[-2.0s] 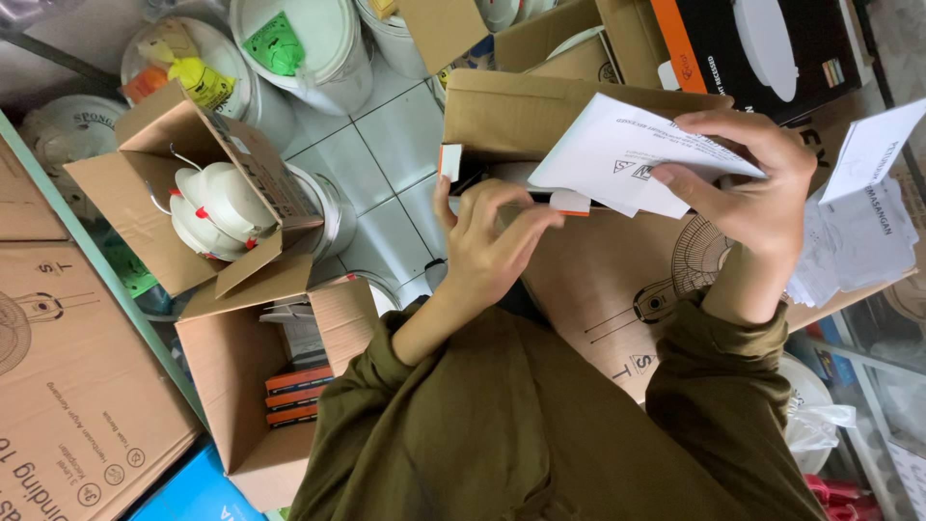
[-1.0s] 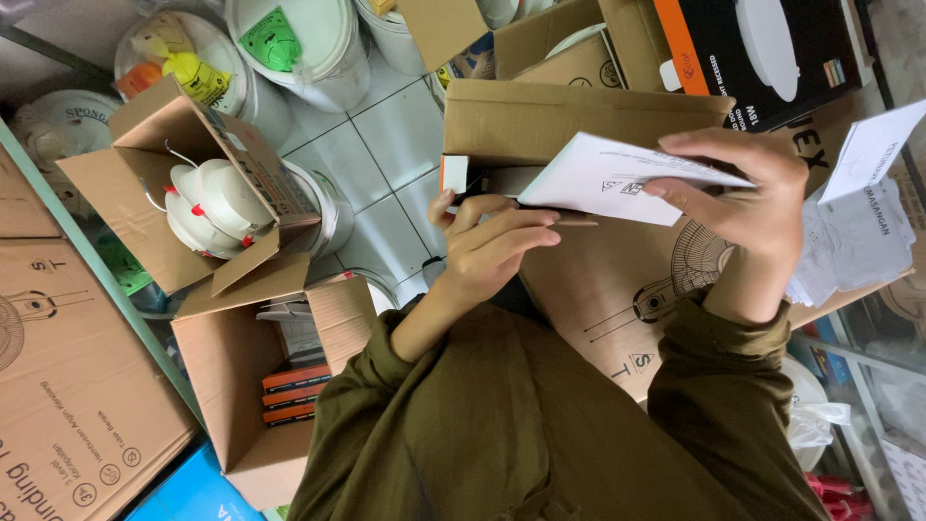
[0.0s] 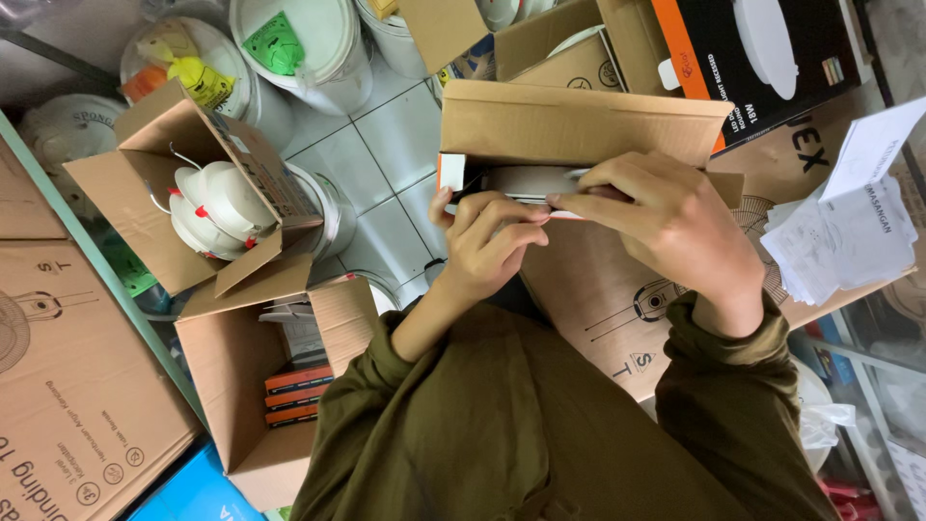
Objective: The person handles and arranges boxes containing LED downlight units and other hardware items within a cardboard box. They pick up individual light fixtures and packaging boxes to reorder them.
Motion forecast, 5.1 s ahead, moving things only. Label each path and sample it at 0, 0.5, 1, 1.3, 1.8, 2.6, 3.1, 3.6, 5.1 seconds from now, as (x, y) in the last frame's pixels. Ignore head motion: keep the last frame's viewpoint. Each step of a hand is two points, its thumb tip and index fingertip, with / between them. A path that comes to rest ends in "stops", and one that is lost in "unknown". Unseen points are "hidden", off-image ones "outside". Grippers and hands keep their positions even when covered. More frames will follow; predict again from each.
folded white instruction sheet: (576, 187) (611, 179) (611, 192) (593, 191) hidden hidden hidden hidden hidden
black and orange LED downlight box: (567, 162) (575, 172) (578, 181) (561, 183) (559, 190) (561, 181) (560, 178) (561, 176) (550, 180)
left hand: (540, 215)/(537, 233) (535, 213)/(537, 212) (483, 225)/(453, 198) (445, 179)/(422, 125) (442, 175)/(440, 159) (472, 212)/(430, 198) (469, 208)/(427, 200) (470, 205)/(456, 204) (491, 212)/(461, 214)
right hand: (607, 205)/(566, 197) (715, 214)/(731, 153) (729, 201)/(712, 143) (651, 190)/(665, 158) (638, 194)/(642, 188) (646, 187)/(671, 180) (612, 198)/(590, 205) (632, 201)/(628, 203) (561, 222)/(577, 188)

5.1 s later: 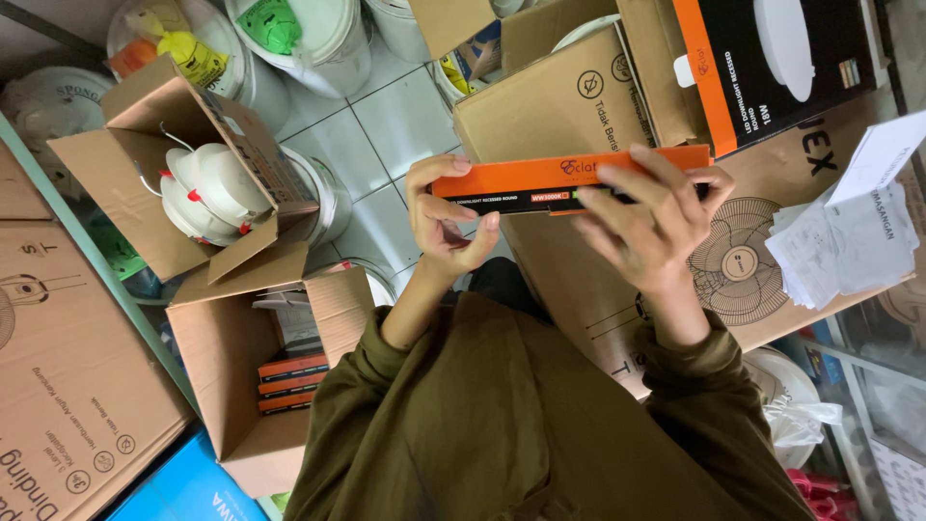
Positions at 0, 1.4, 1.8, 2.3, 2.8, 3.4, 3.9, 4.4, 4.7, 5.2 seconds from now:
black and orange LED downlight box: (564, 181) outside (138, 508) (178, 397) (226, 333) (220, 316) (220, 316) (254, 324) (259, 325) (273, 320)
round white LED downlight: hidden (287, 308) (287, 308) (287, 308) (287, 308) (287, 308) (279, 281) (277, 292) (277, 296) (213, 305)
round white LED downlight: hidden (286, 279) (286, 279) (286, 279) (286, 279) (276, 274) (268, 269) (280, 279) (276, 283) (210, 285)
left hand: (496, 209)/(465, 211) outside (203, 435)/(205, 411) (232, 397)/(252, 371) (254, 315)/(258, 323) (294, 317)/(262, 309) (281, 314)/(256, 318) (305, 319)/(272, 313) (296, 324)/(259, 317) (317, 331)/(264, 320)
right hand: (568, 221)/(587, 187) (454, 429)/(397, 414) (240, 403)/(240, 359) (239, 381)/(237, 357) (271, 331)/(276, 322) (248, 289)/(229, 278) (271, 286)/(259, 271) (279, 301)/(266, 295) (283, 306)/(283, 299) (233, 307)/(245, 302)

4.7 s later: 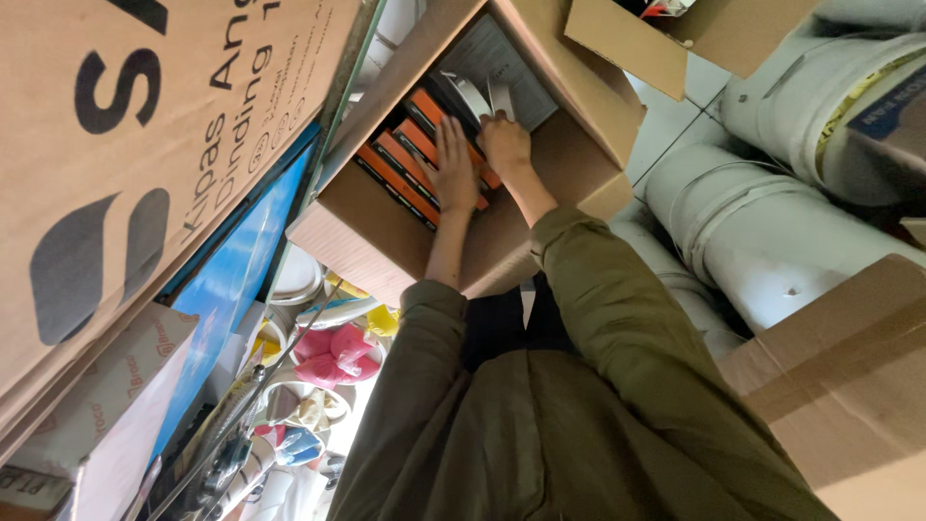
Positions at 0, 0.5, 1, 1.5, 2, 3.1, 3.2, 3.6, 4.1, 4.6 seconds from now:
black and orange LED downlight box: (431, 116) (429, 112) (413, 116) (466, 121) stops
round white LED downlight: (470, 100) (499, 103) (551, 198) (801, 428) outside outside stops
round white LED downlight: (499, 95) (545, 91) hidden hidden hidden outside outside outside hidden hidden
left hand: (470, 164)/(452, 117) (490, 204)/(451, 125) (451, 168)/(439, 131) (648, 389)/(659, 269) outside outside outside outside outside outside
right hand: (481, 131)/(486, 122) (526, 143)/(533, 145) (603, 232)/(596, 229) (782, 405)/(760, 377) outside outside outside outside outside outside

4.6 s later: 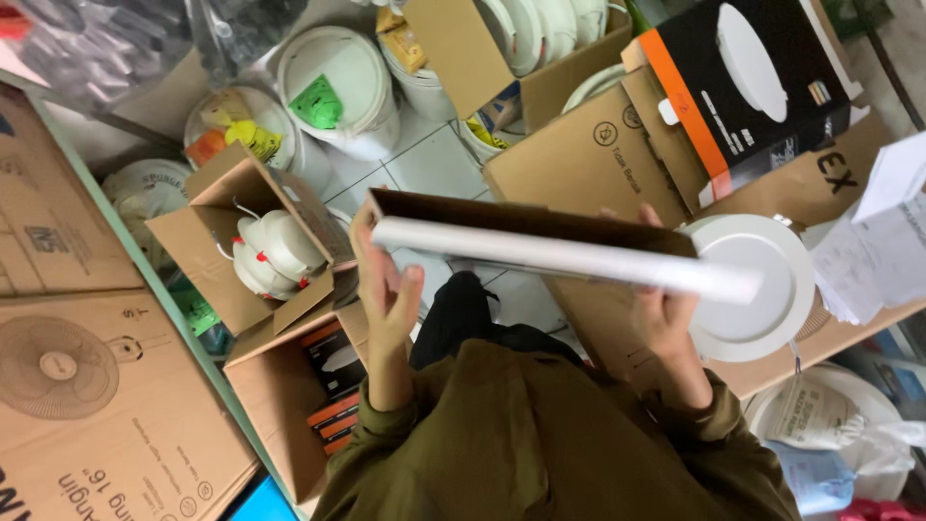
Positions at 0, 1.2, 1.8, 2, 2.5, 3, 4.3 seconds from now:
black and orange LED downlight box: (543, 243) (520, 227) (539, 259) (535, 273) (558, 295) (546, 300) (527, 297)
left hand: (420, 266)/(376, 209) (342, 262)/(353, 193) (451, 331)/(343, 256) (426, 330)/(350, 279) (445, 352)/(396, 276) (445, 361)/(369, 287) (423, 358)/(433, 334)
right hand: (647, 274)/(654, 227) (681, 209)/(659, 129) (717, 205)/(625, 170) (694, 279)/(691, 168) (653, 315)/(736, 215) (659, 325)/(667, 246) (653, 275)/(654, 278)

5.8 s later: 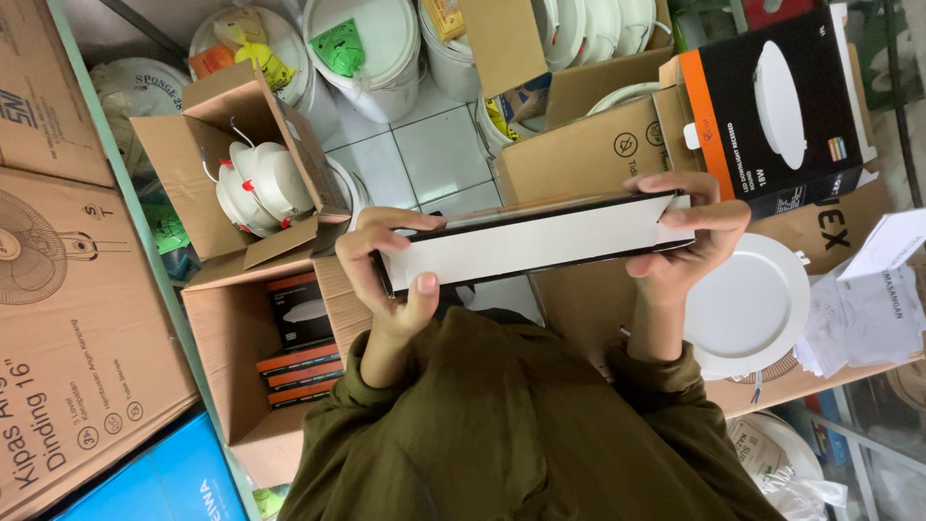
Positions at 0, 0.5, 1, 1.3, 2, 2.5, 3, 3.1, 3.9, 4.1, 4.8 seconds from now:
black and orange LED downlight box: (535, 240) (536, 207) (543, 177) (542, 168) (549, 159) (552, 158) (550, 207) (551, 217) (546, 123) (584, 111) (541, 228)
left hand: (435, 271)/(395, 240) (475, 258)/(419, 234) (455, 229)/(416, 236) (461, 225)/(427, 245) (463, 255)/(428, 238) (481, 235)/(438, 223) (498, 300)/(438, 274) (497, 301)/(438, 265) (351, 257)/(294, 232) (382, 213)/(298, 179) (455, 266)/(442, 223)
right hand: (629, 269)/(684, 211) (619, 190)/(651, 133) (625, 204)/(676, 166) (620, 197)/(678, 164) (677, 217)/(699, 173) (677, 206)/(692, 183) (629, 283)/(692, 215) (632, 283)/(698, 210) (586, 190)/(605, 147) (607, 201)/(606, 162) (664, 233)/(669, 192)

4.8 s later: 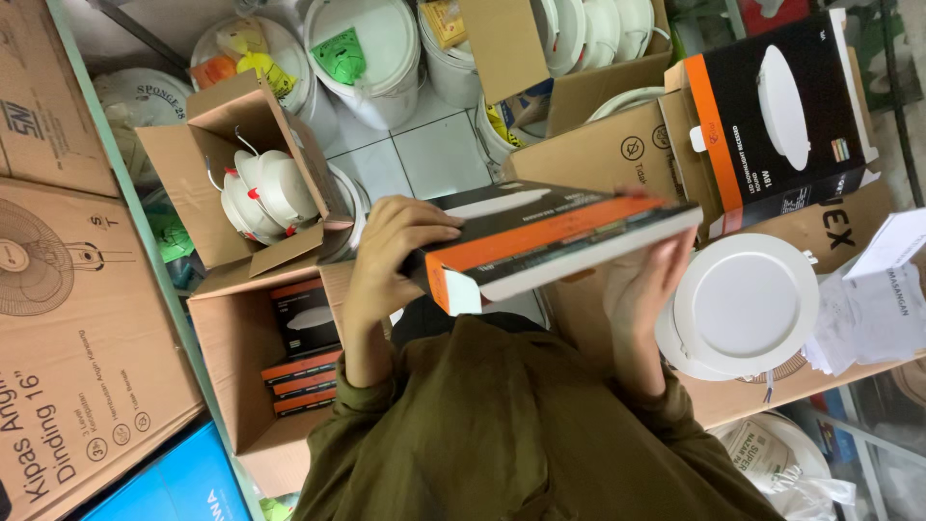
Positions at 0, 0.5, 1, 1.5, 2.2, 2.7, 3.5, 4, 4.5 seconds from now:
black and orange LED downlight box: (547, 236) (563, 237) (560, 226) (573, 223) (578, 236) (589, 229) (565, 235) (556, 266) (561, 267)
round white LED downlight: (748, 304) (748, 304) (748, 304) (748, 304) (748, 304) (748, 304) (748, 304) (714, 301) (866, 354)
left hand: (462, 274)/(450, 232) (484, 268)/(446, 188) (431, 211)/(461, 194) (433, 211)/(436, 185) (486, 232)/(490, 250) (497, 226)/(506, 196) (490, 253)/(477, 199) (498, 272)/(488, 199) (521, 263)/(511, 204)
right hand: (669, 240)/(673, 199) (679, 261)/(684, 237) (689, 258)/(681, 204) (676, 253)/(663, 207) (716, 289)/(683, 264) (714, 271)/(713, 246) (778, 278)/(791, 256) (753, 309)/(788, 312) (860, 370)/outside

